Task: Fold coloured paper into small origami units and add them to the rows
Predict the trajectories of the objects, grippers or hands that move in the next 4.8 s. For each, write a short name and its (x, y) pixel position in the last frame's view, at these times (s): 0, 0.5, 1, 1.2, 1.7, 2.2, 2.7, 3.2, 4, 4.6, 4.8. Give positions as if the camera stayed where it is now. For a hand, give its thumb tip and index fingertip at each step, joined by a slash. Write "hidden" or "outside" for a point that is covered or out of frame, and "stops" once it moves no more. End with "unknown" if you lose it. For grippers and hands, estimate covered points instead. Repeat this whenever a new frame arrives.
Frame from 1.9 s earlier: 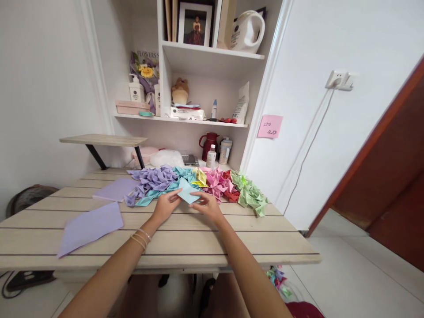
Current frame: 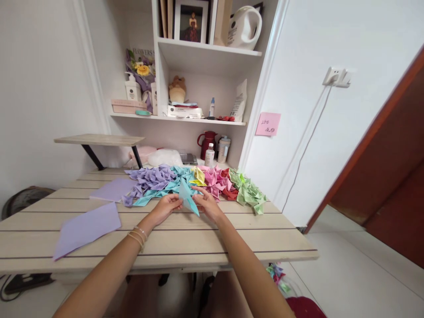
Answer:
light blue origami paper: (188, 197) (189, 204) (190, 205) (190, 203) (188, 205) (189, 208) (188, 212) (181, 209) (188, 201) (189, 206) (188, 210)
left hand: (184, 202)/(183, 202) (186, 205)/(186, 204) (186, 205)/(186, 204) (185, 203)/(185, 201) (182, 198)/(183, 198) (184, 202)/(185, 201) (185, 203)/(186, 203) (181, 198)/(180, 199) (182, 198)/(183, 198) (185, 203)/(183, 192) (187, 206)/(187, 198)
right hand: (195, 198)/(192, 190) (192, 202)/(190, 196) (193, 198)/(189, 197) (194, 197)/(192, 194) (194, 200)/(192, 198) (194, 202)/(191, 201) (190, 208)/(185, 200) (188, 213)/(184, 205) (195, 195)/(195, 192) (195, 203)/(190, 202) (194, 204)/(189, 203)

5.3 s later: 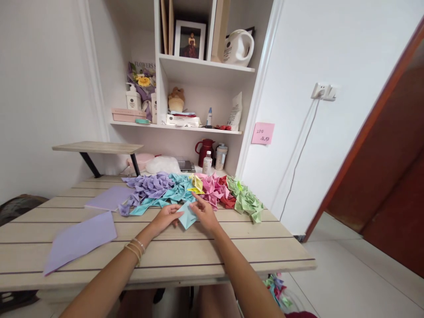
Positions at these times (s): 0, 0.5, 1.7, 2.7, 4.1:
light blue origami paper: (187, 216) (184, 204) (185, 216) stops
right hand: (192, 207)/(192, 195) (193, 204)/(192, 205) (191, 207)/(189, 200) (190, 213)/(188, 206) (190, 208)/(191, 206)

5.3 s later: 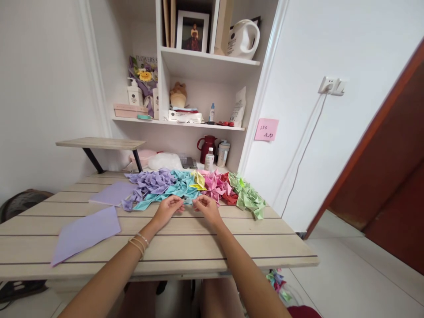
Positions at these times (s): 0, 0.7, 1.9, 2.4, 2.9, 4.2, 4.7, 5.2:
light blue origami paper: (188, 203) (188, 207) (187, 212) (186, 204) (186, 202) (184, 210) (184, 216) (185, 214)
right hand: (194, 202)/(195, 203) (194, 203)/(193, 200) (190, 208)/(189, 204) (193, 204)/(193, 206) (193, 204)/(192, 201) (187, 213)/(187, 203) (186, 219)/(183, 214) (187, 218)/(185, 215)

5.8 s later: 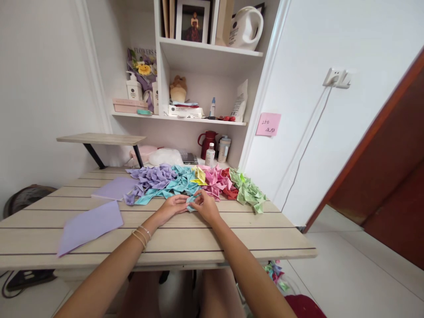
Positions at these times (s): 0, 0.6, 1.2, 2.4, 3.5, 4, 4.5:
lavender paper sheet: (91, 225) (91, 225) (91, 225) (91, 225) (81, 226) (92, 220) (179, 199)
left hand: (189, 206)/(189, 200) (188, 204)/(190, 199) (189, 207)/(190, 199) (187, 201)/(186, 198) (186, 204)/(186, 201) (187, 204)/(187, 202) (178, 191)/(178, 184)
right hand: (190, 204)/(193, 197) (189, 204)/(192, 199) (192, 201)/(192, 201) (190, 202)/(191, 197) (95, 231)/(94, 221) (116, 221)/(117, 224) (197, 193)/(193, 191)

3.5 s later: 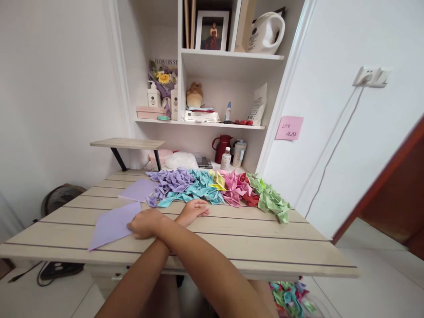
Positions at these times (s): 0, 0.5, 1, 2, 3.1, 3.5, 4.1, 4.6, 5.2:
lavender paper sheet: (116, 223) (124, 219) (202, 202) (211, 196) (208, 194) (206, 195) (207, 194) (212, 191) (212, 193)
left hand: (208, 208)/(207, 205) (209, 208)/(208, 205) (200, 194)/(200, 187) (203, 197)/(201, 195) (204, 200)/(202, 197) (207, 203)/(207, 199) (211, 207)/(209, 202) (209, 203)/(211, 202) (209, 204)/(208, 198)
right hand: (126, 229)/(125, 219) (143, 220)/(144, 224) (220, 197)/(215, 194) (225, 206)/(224, 198) (218, 210)/(215, 201) (215, 215)/(213, 197) (220, 204)/(218, 201) stops

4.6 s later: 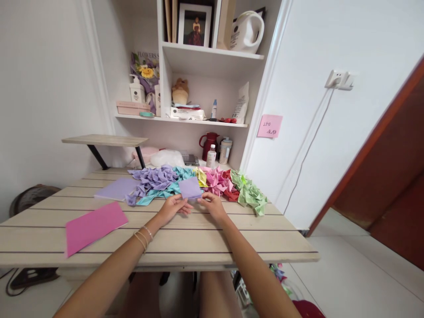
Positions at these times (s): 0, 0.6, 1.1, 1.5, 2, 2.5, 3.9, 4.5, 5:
lavender paper sheet: (190, 189) (189, 191) (194, 198) (193, 200) (194, 209) (192, 202) (194, 200) (191, 198) (192, 203)
right hand: (199, 200)/(199, 200) (198, 201)/(197, 200) (197, 202)/(198, 203) (198, 200)/(198, 203) (199, 203)/(195, 201) (197, 204)/(196, 201) (199, 198)/(201, 187) (198, 200)/(198, 200) (199, 199)/(200, 196)

